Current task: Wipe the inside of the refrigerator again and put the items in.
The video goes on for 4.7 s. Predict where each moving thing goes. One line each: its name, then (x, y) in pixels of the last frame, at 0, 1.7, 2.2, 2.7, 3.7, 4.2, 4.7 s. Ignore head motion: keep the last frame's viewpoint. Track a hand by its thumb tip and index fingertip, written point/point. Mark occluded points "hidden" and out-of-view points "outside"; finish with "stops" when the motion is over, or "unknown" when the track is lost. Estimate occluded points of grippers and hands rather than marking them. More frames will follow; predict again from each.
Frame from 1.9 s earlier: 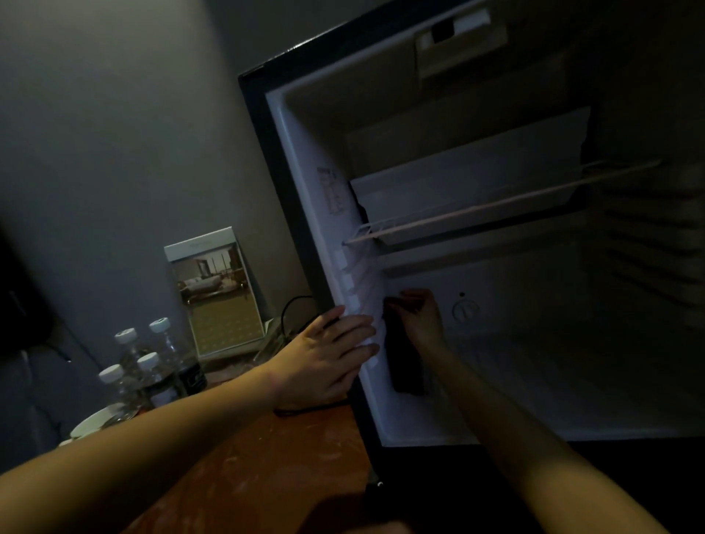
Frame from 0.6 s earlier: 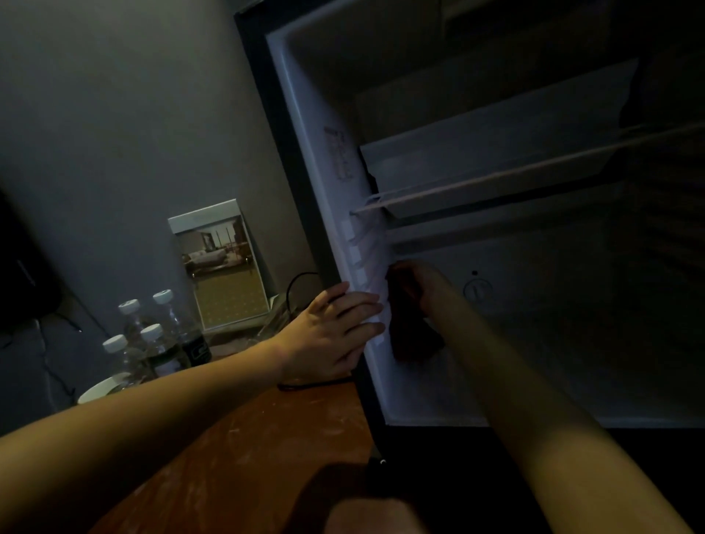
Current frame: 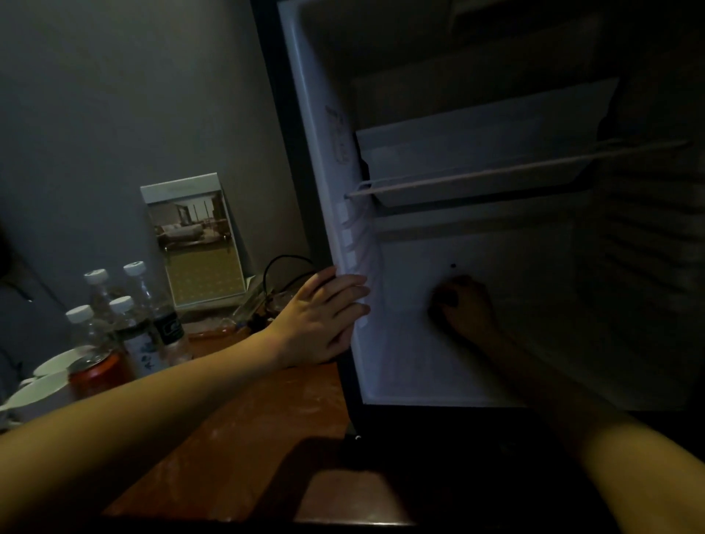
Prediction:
dark reddish-brown cloth: (446, 302) (384, 310) (438, 296) (416, 311) (486, 365) (561, 350) (638, 334)
left hand: (353, 315)/(358, 304) (357, 315)/(364, 304) (353, 316)/(362, 304) (358, 315)/(364, 306) (483, 342)/(486, 336) unknown
right hand: (429, 305)/(437, 311) (388, 292)/(383, 289) (404, 252)/(419, 273) (398, 308)/(395, 301) (505, 352)/(488, 334) unknown

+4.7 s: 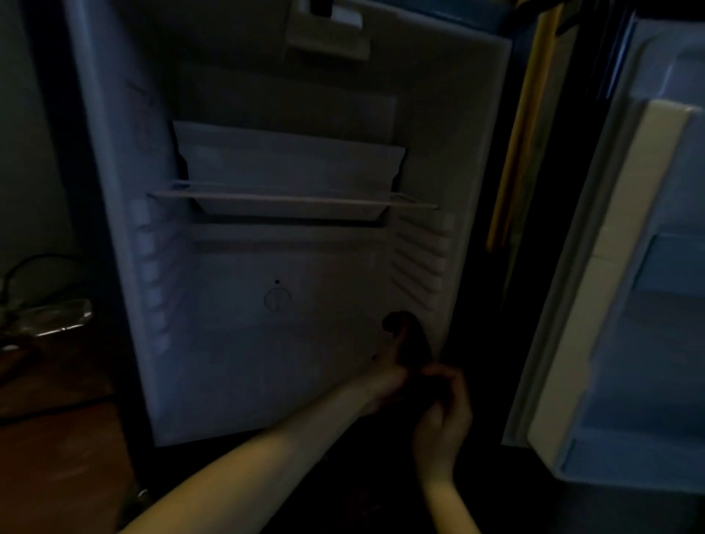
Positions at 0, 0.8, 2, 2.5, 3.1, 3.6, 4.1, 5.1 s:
dark reddish-brown cloth: (409, 341) (374, 339) (346, 326) (310, 419) (347, 326) (246, 379) (274, 459) outside
left hand: (418, 364)/(419, 328) (393, 341)/(387, 325) (238, 346)/(221, 325) (225, 372)/(227, 351) (216, 366)/(199, 331) (210, 359)/(205, 341) (220, 418)/(234, 435) outside
right hand: (430, 403)/(422, 369) (416, 404)/(399, 358) (349, 316)/(353, 318) (320, 423)/(307, 408) (326, 327)/(328, 312) (231, 378)/(218, 368) (256, 397)/(244, 391) outside

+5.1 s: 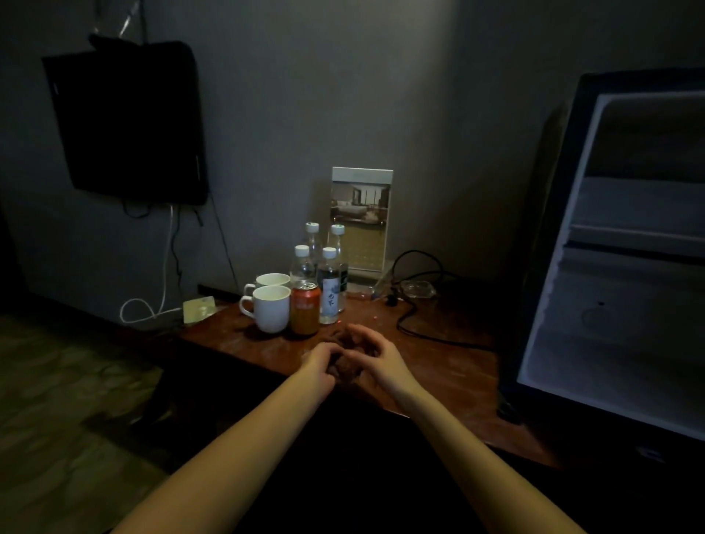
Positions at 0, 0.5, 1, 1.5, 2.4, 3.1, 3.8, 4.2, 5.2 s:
dark reddish-brown cloth: (345, 359) (369, 352) (386, 330) stops
orange and yellow drink can: (305, 309) (305, 309) (305, 309) (305, 309) (308, 304) (308, 308) (301, 318) (304, 317) (453, 308)
left hand: (343, 360)/(345, 346) (343, 317)/(360, 315) (307, 317)/(313, 316) (300, 328)/(291, 314) (296, 335)/(293, 310) (294, 327)/(288, 312) (293, 311)/(290, 314) (295, 310)/(290, 311) (428, 300)/(424, 287)
right hand: (347, 354)/(349, 327) (366, 349)/(351, 329) (385, 321)/(376, 309) (376, 321)/(372, 314) (295, 310)/(317, 294) (293, 312)/(312, 298) (301, 306)/(301, 306) (306, 302)/(303, 304) (463, 291)/(448, 297)

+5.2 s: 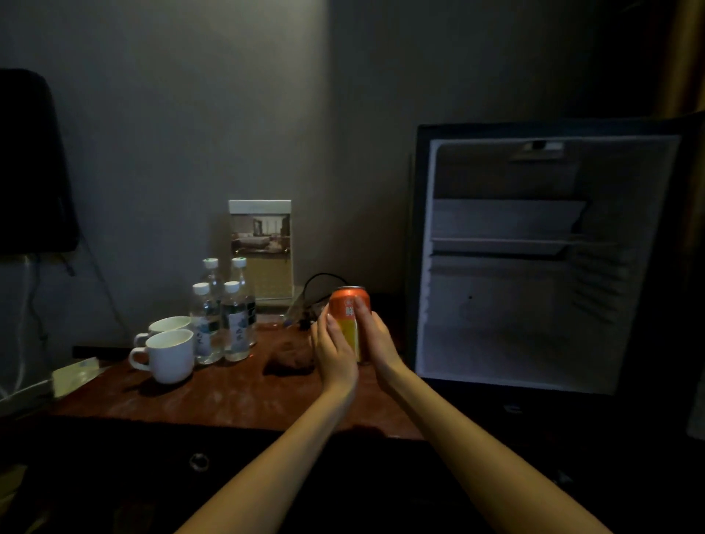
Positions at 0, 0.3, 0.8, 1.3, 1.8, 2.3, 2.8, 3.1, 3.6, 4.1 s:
orange and yellow drink can: (349, 322) (415, 306) (498, 263) (496, 206) (476, 207) (470, 207) (444, 207) stops
left hand: (326, 318)/(323, 306) (388, 299)/(390, 286) (469, 258)/(467, 233) (460, 287)/(450, 240) (460, 271)/(453, 228) (461, 272)/(452, 228) (463, 272)/(451, 226) (464, 275)/(453, 228) (446, 314)/(454, 280) (322, 374)/(322, 392)
right hand: (354, 305)/(345, 312) (410, 291)/(410, 291) (501, 247)/(491, 250) (500, 187)/(497, 192) (473, 201)/(475, 194) (470, 218)/(473, 205) (441, 219)/(447, 203) (445, 221)/(447, 205) (447, 222)/(450, 211) (366, 306)/(366, 288)

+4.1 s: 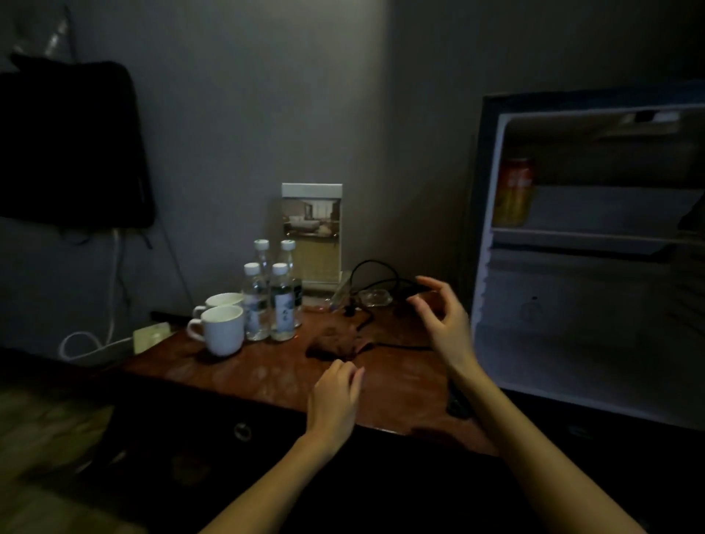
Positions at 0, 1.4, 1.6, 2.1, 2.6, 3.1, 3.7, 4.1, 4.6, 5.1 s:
water bottle with pale blue label: (282, 303) (282, 303) (282, 303) (282, 301) (282, 305) (278, 311) (300, 328) (370, 341) (502, 348) (544, 338)
left hand: (362, 365)/(360, 383) (267, 352)/(267, 340) (264, 353)/(264, 339) (265, 352)/(265, 338) (265, 352)/(265, 338) (264, 343)/(260, 333) (295, 344)/(292, 345) (368, 360)/(361, 356) (483, 368)/(488, 363) (496, 406)/(500, 366)
right hand: (413, 298)/(415, 280) (279, 321)/(284, 311) (268, 320)/(293, 302) (267, 322)/(299, 304) (269, 322)/(291, 311) (269, 320)/(275, 315) (292, 337)/(295, 332) (364, 354)/(361, 345) (498, 358)/(487, 348) (534, 353)/(533, 341)

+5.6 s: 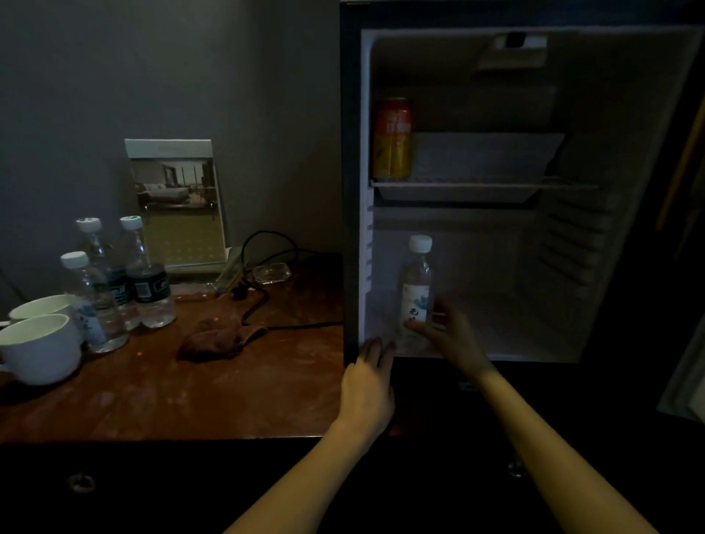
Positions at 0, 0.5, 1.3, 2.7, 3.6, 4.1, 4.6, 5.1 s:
water bottle with pale blue label: (415, 295) (391, 270) (389, 258) hidden hidden hidden (374, 266) (374, 266)
white ceramic mug: (41, 349) (41, 349) (41, 349) (40, 347) (95, 353) (110, 379) (179, 413) (250, 398)
left hand: (386, 396)/(393, 353) (383, 387)/(391, 344) (386, 388)/(393, 342) (64, 359)/outside (76, 331)/(97, 342) (83, 361)/(105, 369) (131, 398)/(167, 397) (232, 352)/(242, 375)
right hand: (407, 324)/(416, 304) (388, 293)/(394, 279) (383, 280)/(393, 266) (69, 352)/(86, 328) (107, 325)/(103, 328) (127, 344)/(115, 355) (196, 371)/(204, 375) (277, 359)/(271, 359)

